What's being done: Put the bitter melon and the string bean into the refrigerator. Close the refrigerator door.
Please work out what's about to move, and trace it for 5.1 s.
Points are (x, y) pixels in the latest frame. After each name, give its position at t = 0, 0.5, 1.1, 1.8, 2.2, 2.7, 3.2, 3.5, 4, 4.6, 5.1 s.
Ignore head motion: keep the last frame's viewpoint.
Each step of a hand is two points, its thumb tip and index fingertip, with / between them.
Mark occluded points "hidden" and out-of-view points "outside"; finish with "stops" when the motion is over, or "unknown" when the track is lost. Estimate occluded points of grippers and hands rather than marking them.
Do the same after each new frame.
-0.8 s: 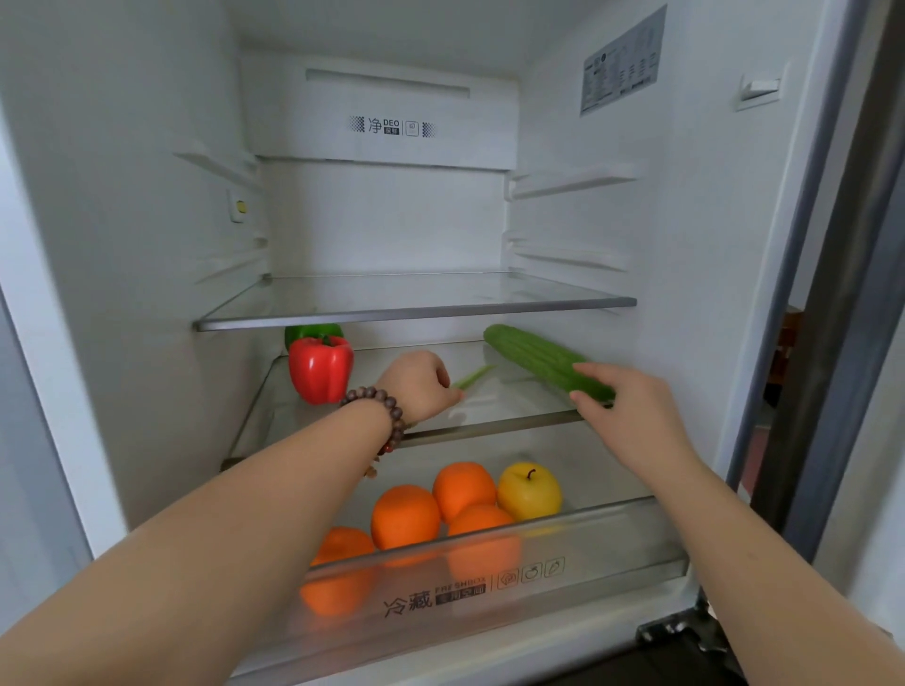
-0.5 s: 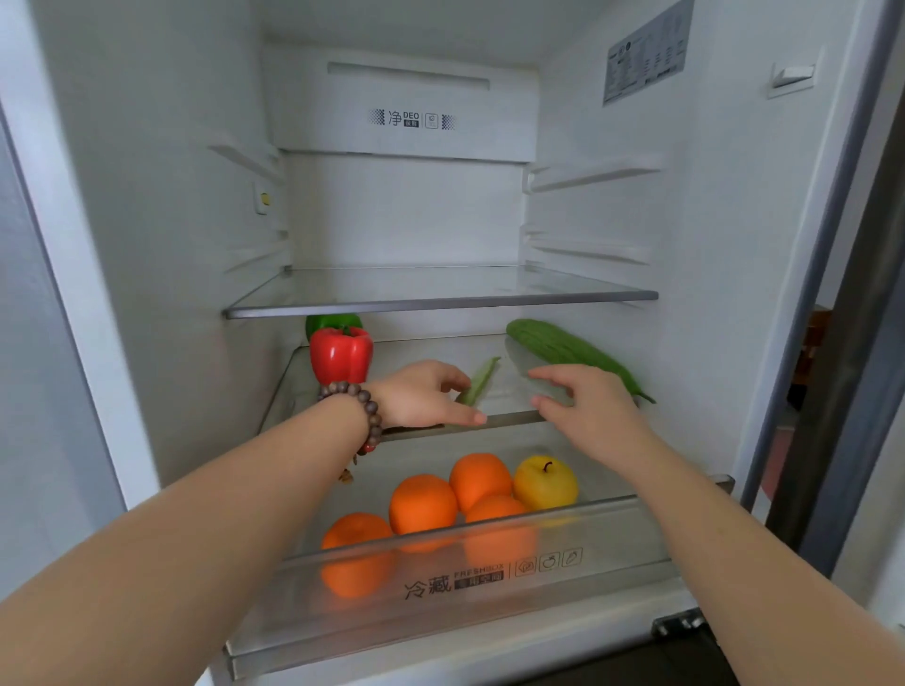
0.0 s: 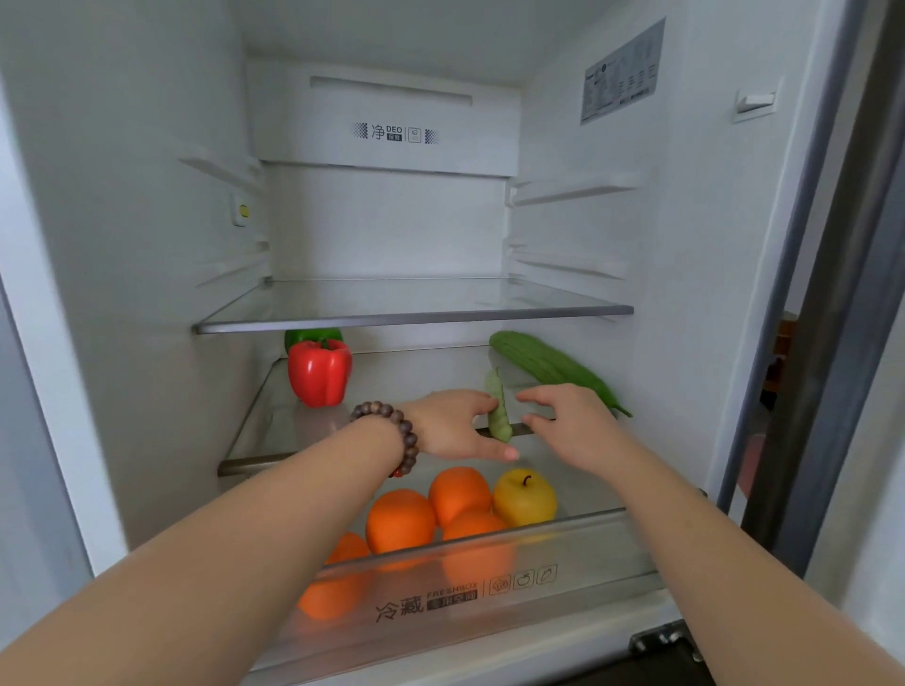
clear plastic crisper drawer: (462, 587) (462, 587) (462, 587) (462, 587) (485, 584) (456, 510) (444, 486) (424, 498) stops
refrigerator door: (863, 467) (863, 467) (863, 467) (863, 467) (863, 467) (863, 467) (863, 467) (863, 467) (863, 467) (863, 467) outside
left hand: (519, 450)/(495, 392) (550, 438)/(502, 407) (464, 431)/(430, 374) (434, 623)/(282, 565) (414, 608)/(234, 628) (399, 523)/(262, 537) (390, 505)/(273, 506) (380, 529)/(272, 504) (512, 641)/(456, 557) outside unknown
right hand: (524, 413)/(515, 389) (545, 421)/(533, 402) (527, 435)/(521, 403) (516, 628)/(640, 523) (510, 585)/(637, 522) (475, 511)/(574, 469) (462, 483)/(549, 447) (476, 493)/(552, 446) (623, 655)/(625, 576) unknown

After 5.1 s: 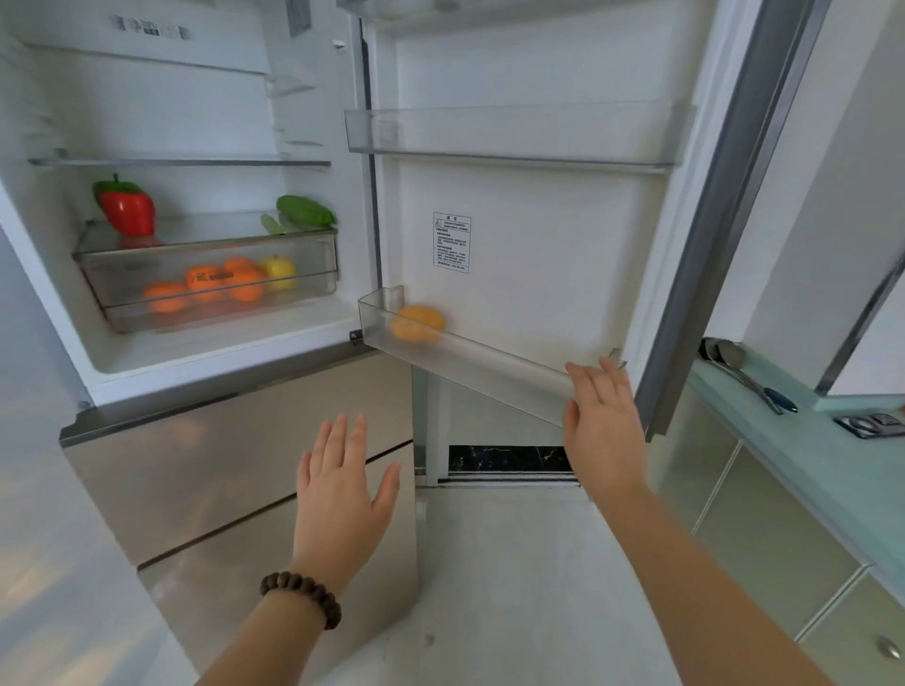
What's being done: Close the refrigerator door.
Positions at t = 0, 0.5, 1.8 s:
refrigerator door: (544, 219) (501, 237) (265, 185)
left hand: (393, 456)/(357, 409) (250, 508)/(203, 455) outside
right hand: (578, 403)/(575, 369) (391, 492)/(396, 418) outside

